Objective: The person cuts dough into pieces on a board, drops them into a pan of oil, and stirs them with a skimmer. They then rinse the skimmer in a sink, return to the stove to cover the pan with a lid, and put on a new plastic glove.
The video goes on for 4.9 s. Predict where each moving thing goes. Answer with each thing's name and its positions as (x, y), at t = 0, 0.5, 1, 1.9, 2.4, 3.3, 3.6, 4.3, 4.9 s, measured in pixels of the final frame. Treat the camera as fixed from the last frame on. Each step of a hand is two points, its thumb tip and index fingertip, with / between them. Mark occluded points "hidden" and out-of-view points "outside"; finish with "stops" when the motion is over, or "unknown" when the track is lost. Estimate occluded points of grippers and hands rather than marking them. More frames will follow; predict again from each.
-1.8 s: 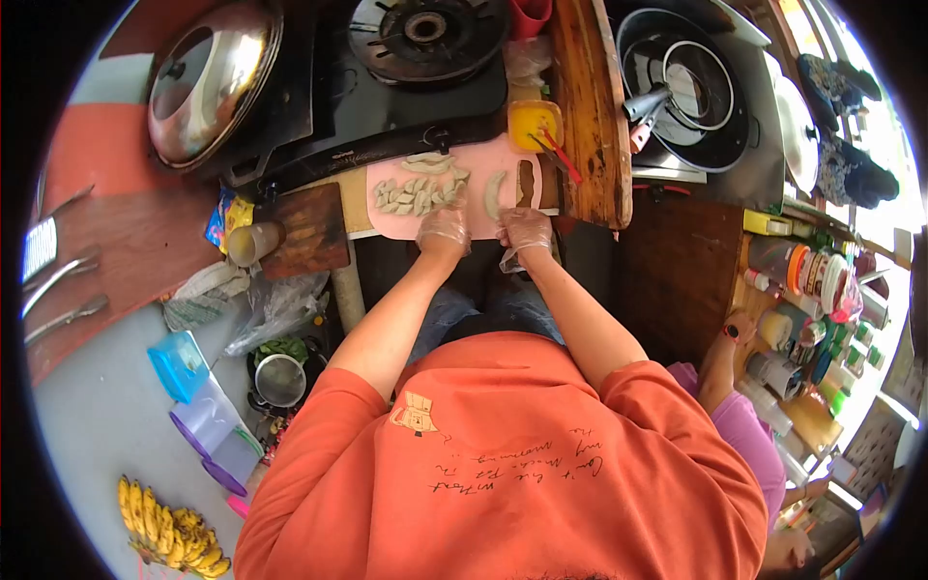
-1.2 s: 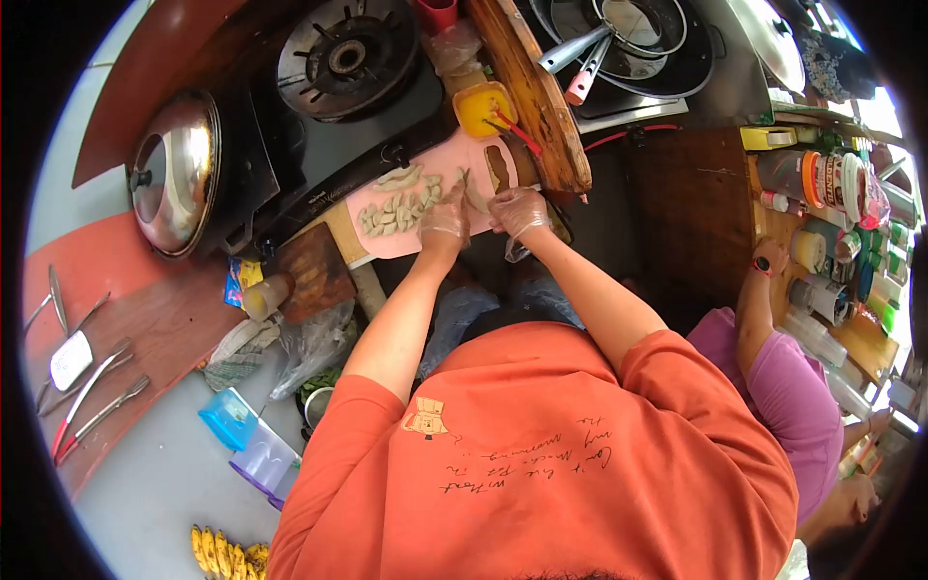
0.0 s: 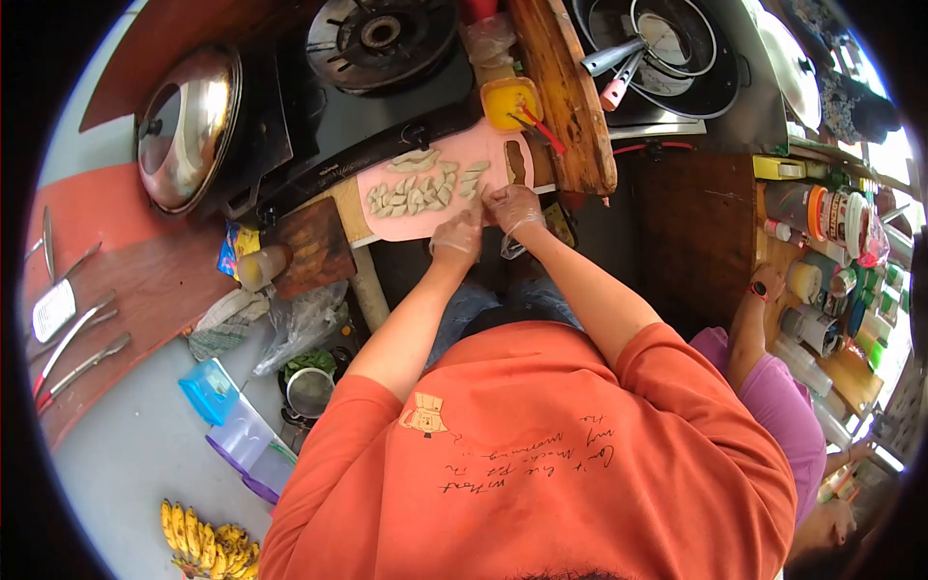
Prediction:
small knife with blue handle: (477, 202) (449, 213) (478, 198) (468, 198) (465, 185) (487, 203) (456, 199) (435, 234) (465, 185)
pale dough strip: (415, 164) (415, 164) (413, 168) (450, 167) (483, 191) (494, 202) hidden hidden hidden
pale dough strip: (410, 155) (410, 155) (410, 155) (410, 155) (410, 155) (410, 155) (410, 155) (408, 158) (478, 185)
left hand: (476, 211)/(474, 199) (441, 227)/(440, 212) (478, 215)/(479, 196) (465, 220)/(468, 196) (466, 208)/(463, 179) (489, 215)/(490, 202) (455, 214)/(456, 201) (427, 251)/(422, 234) (459, 209)/(457, 183)
right hand: (488, 199)/(495, 196) (442, 163)/(449, 154) (423, 174)/(431, 159) (461, 155)/(471, 157) (489, 209)/(495, 204) (498, 205)/(502, 205) (478, 195)/(492, 195) (409, 161)/(433, 150) (488, 191)/(490, 198)

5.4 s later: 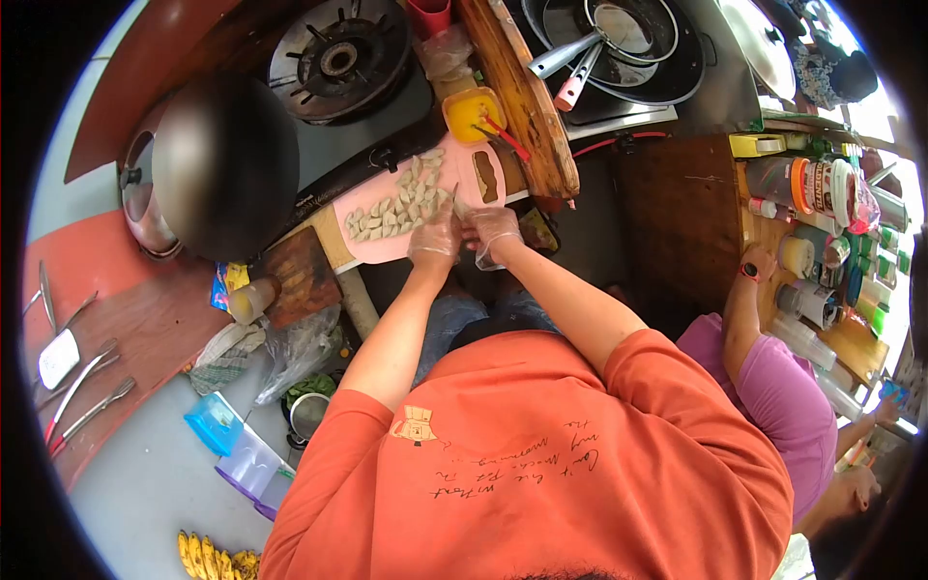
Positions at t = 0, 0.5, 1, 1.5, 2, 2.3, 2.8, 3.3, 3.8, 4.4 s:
small knife with blue handle: (452, 200) (459, 208) (412, 198) (365, 190) stops
small fine-mesh skimmer: hidden hidden hidden (49, 289) (48, 283) hidden hidden (473, 280) (565, 92) (439, 22)
spatula with pink handle: (574, 86) (574, 86) (574, 86) (574, 86) (574, 86) (574, 86) (574, 86) (574, 86) (574, 86) (613, 67)
left hand: (449, 218)/(450, 194) (453, 231)/(457, 202) (394, 206)/(403, 190) (304, 207)/(301, 199) (47, 304)/(52, 300) unknown
right hand: (465, 210)/(463, 214) (463, 216)/(463, 220) (469, 214)/(472, 220) (465, 211)/(471, 188) (443, 218)/(448, 204) (424, 246)/(433, 229) (215, 319)/(251, 316) (516, 271)/(503, 304) (639, 98)/(610, 119) (593, 49)/(600, 69)

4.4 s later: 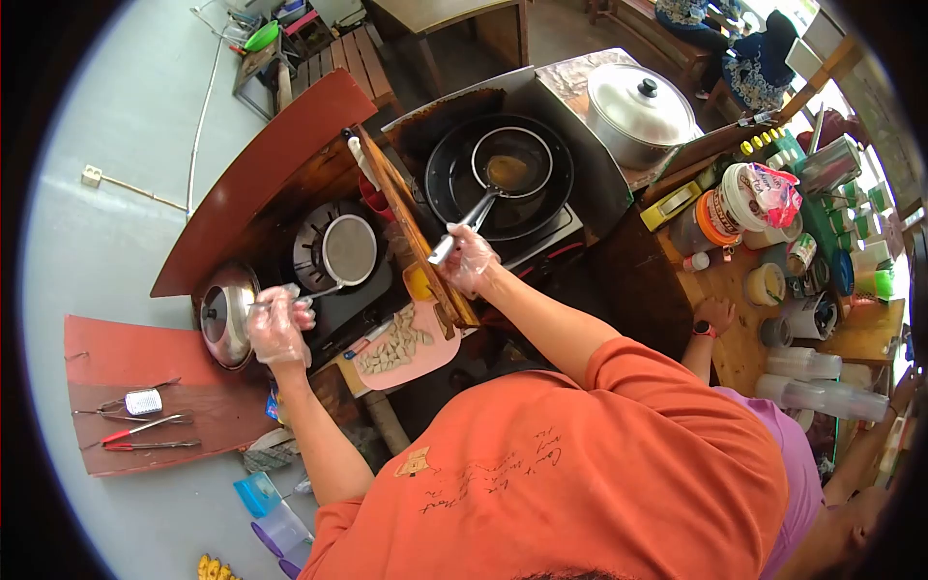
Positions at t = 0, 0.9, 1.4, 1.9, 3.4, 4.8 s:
small fine-mesh skimmer: (348, 249) (457, 152) (488, 167) (519, 205) stops
large strainer with steel handle: (512, 162) (506, 159) (512, 136) (517, 136) (529, 127) (532, 127)
spatula with pink handle: (476, 225) (557, 197) (568, 171) (575, 176) (589, 176) (594, 176)
left hand: (280, 287)/(286, 286) (457, 166)/(454, 163) (481, 195)/(481, 191) (484, 203)/(482, 203) (490, 194)/(485, 188) (479, 196)/(477, 189)
right hand: (449, 223)/(455, 236) (558, 241)/(565, 241) (574, 219)/(581, 225) (584, 225)/(592, 230) (591, 224)/(599, 228) (598, 229)/(605, 229)

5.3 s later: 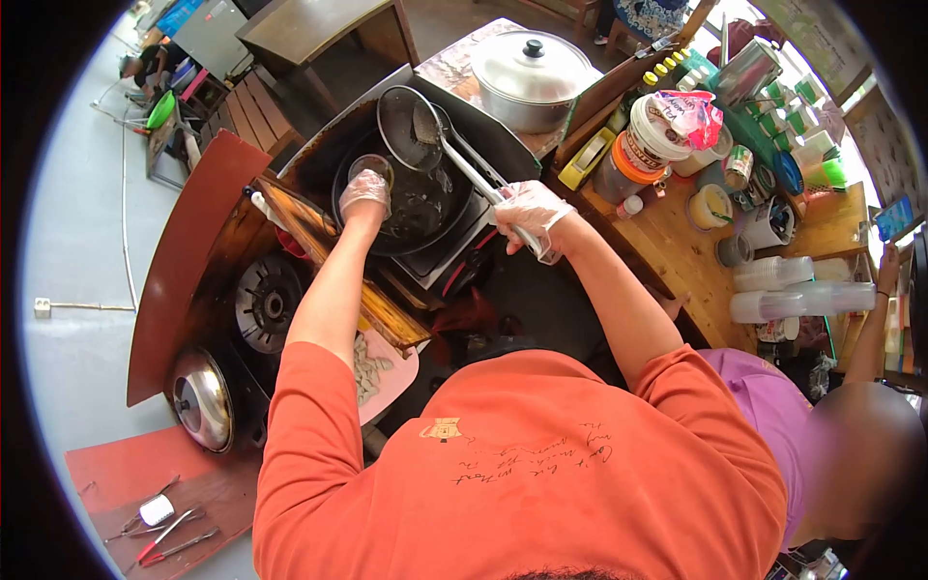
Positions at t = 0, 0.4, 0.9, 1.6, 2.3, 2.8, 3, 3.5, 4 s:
small fine-mesh skimmer: (371, 171) (433, 182) (427, 201) (432, 179) (399, 197) (402, 167) (432, 175) (424, 185) (371, 184)
left hand: (376, 185)/(373, 183) (406, 198)/(405, 196) (386, 211)/(382, 207) (410, 199)/(406, 199) (368, 180)/(363, 187) (412, 193)/(411, 186) (426, 199)/(432, 185) (395, 186)/(398, 197) (379, 218)/(387, 204)

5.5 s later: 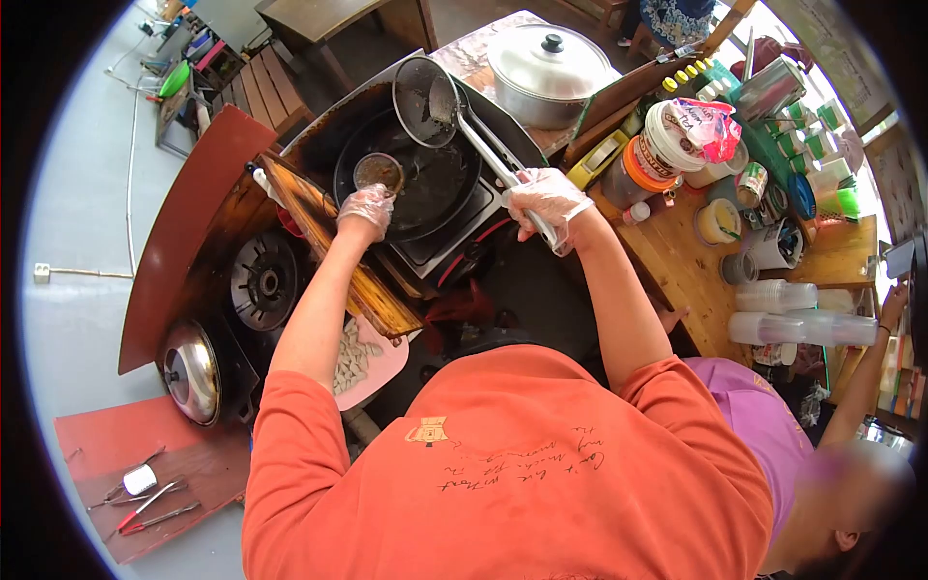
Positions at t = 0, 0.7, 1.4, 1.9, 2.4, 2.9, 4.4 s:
small fine-mesh skimmer: (378, 174) (442, 181) (370, 160) (444, 159) (406, 193) (343, 174) (371, 123)
large strainer with steel handle: (426, 101) (427, 101) (429, 104) (438, 101) (427, 128) (405, 177) (419, 174)
spatula with pink handle: (493, 142) (492, 138) (490, 142) (497, 137) (485, 161) hidden hidden
left hand: (383, 206)/(384, 199) (410, 195)/(411, 197) (385, 184)/(379, 181) (428, 168)/(427, 173) (372, 206)/(374, 208) (328, 190)/(327, 192) (334, 135)/(341, 140)
right hand: (507, 197)/(517, 199) (507, 196)/(515, 198) (506, 196)/(513, 199) (510, 194)/(517, 197) (505, 208)/(506, 207) (483, 232)/(473, 230) (493, 207)/(481, 221)

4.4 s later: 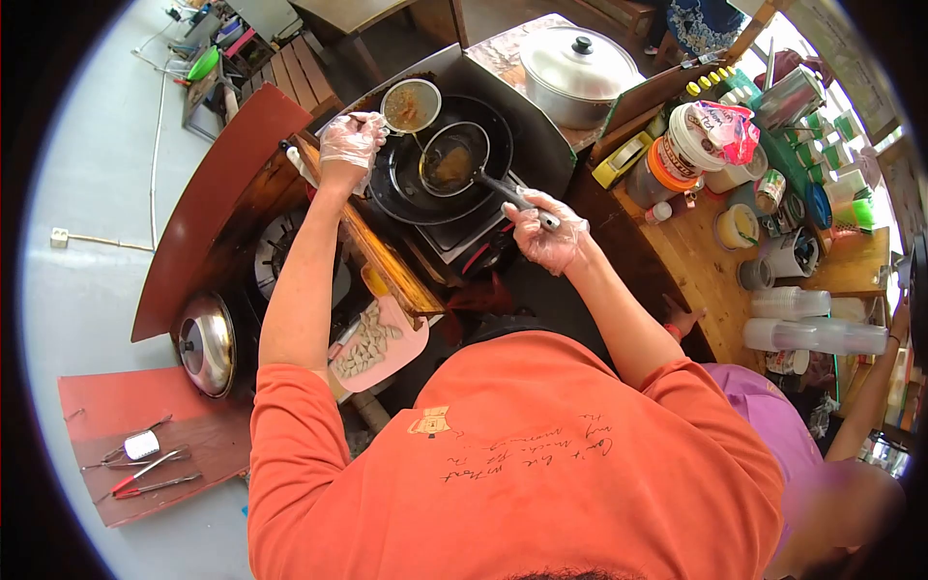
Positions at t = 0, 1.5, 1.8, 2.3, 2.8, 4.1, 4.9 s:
small fine-mesh skimmer: (410, 106) (412, 116) (442, 133) (431, 128) (424, 137) (387, 176) (394, 181)
left hand: (375, 115)/(381, 120) (381, 138)/(381, 138) (411, 152)/(413, 153) (414, 136)/(414, 146) (408, 146)/(407, 153) (408, 189)/(402, 187) (367, 355)/(331, 354)
right hand: (524, 191)/(512, 204) (559, 199)/(572, 190) (565, 207)/(575, 196) (526, 172)/(536, 164) (599, 178)/(619, 201) (406, 179)/(387, 186) (418, 191)/(417, 203)

